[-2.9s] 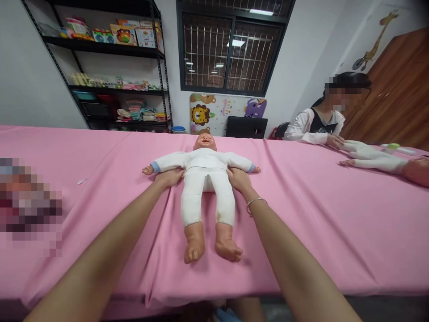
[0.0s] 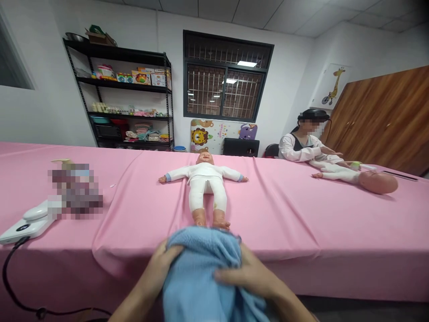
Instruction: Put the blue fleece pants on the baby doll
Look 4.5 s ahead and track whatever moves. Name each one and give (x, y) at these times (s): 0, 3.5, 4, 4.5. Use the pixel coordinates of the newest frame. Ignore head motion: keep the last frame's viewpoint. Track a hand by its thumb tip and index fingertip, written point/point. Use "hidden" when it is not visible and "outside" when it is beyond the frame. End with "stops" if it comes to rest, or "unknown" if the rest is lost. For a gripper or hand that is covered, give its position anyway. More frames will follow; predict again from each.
blue fleece pants: (202, 273) (208, 191) (211, 203) (207, 207)
left hand: (188, 239)/(192, 234) (201, 187)/(192, 165) (201, 198)/(207, 198) (203, 207)/(211, 206)
right hand: (216, 274)/(203, 249) (224, 166)/(211, 171) (216, 191)/(222, 178) (218, 171)/(218, 174)

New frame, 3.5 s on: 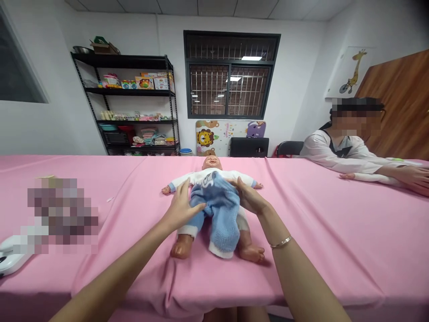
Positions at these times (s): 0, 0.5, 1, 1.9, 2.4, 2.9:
baby doll in white clothes: (213, 174) (215, 188) (214, 187) (215, 178) stops
blue fleece pants: (216, 210) (220, 226) (216, 232) (221, 219) (218, 212) (218, 210)
left hand: (207, 204)/(195, 176) (208, 220)/(216, 219) (211, 231)/(221, 229) (223, 189)/(223, 189) (219, 187)/(223, 187) (223, 181)/(223, 178)
right hand: (235, 177)/(219, 183) (227, 206)/(233, 188) (228, 182)/(227, 185) (224, 183)/(219, 184) (226, 187)/(226, 188) unknown

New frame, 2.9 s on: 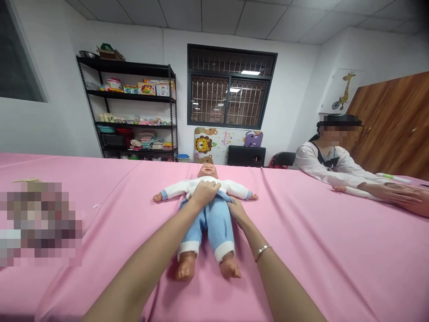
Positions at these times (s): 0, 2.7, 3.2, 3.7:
baby doll in white clothes: (207, 185) (208, 201) (208, 200) (210, 198)
left hand: (217, 191)/(217, 188) (198, 194)/(200, 191) unknown

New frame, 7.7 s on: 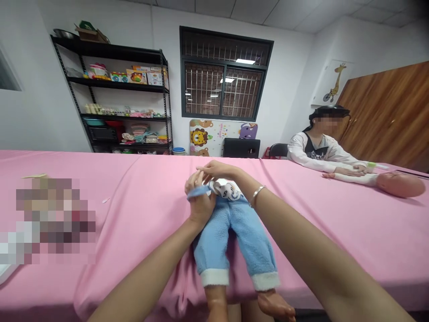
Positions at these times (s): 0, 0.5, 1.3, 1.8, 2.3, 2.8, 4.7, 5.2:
left hand: (213, 187)/(205, 174) (208, 193)/(209, 190) (168, 184)/(163, 182) (164, 189)/(164, 183) (184, 181)/(186, 178) (206, 181)/(212, 181) (246, 198)/(244, 200) (237, 188)/(240, 176)
right hand: (195, 170)/(200, 180) (188, 181)/(193, 178) (203, 183)/(205, 181) (229, 186)/(231, 186) (241, 193)/(243, 198) (239, 191)/(239, 194) (246, 192)/(247, 193) (252, 199)/(256, 188)

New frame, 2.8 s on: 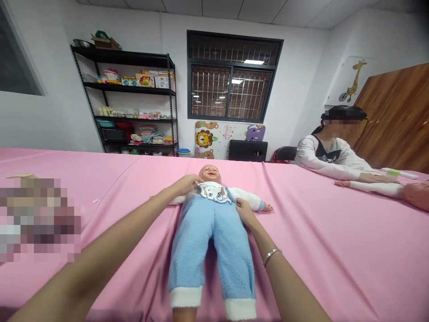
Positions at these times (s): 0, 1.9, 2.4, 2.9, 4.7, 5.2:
baby doll in white clothes: (212, 200) (212, 200) (208, 196) (206, 198) (199, 196) (203, 198)
left hand: (195, 186)/(202, 187) (236, 207)/(234, 209) (227, 196)/(231, 183) (230, 199)/(230, 180) (218, 185)/(215, 178) (194, 180)/(194, 186)
right hand: (230, 199)/(230, 202) (236, 201)/(238, 201) (245, 207)/(251, 196) (245, 191)/(257, 177) unknown

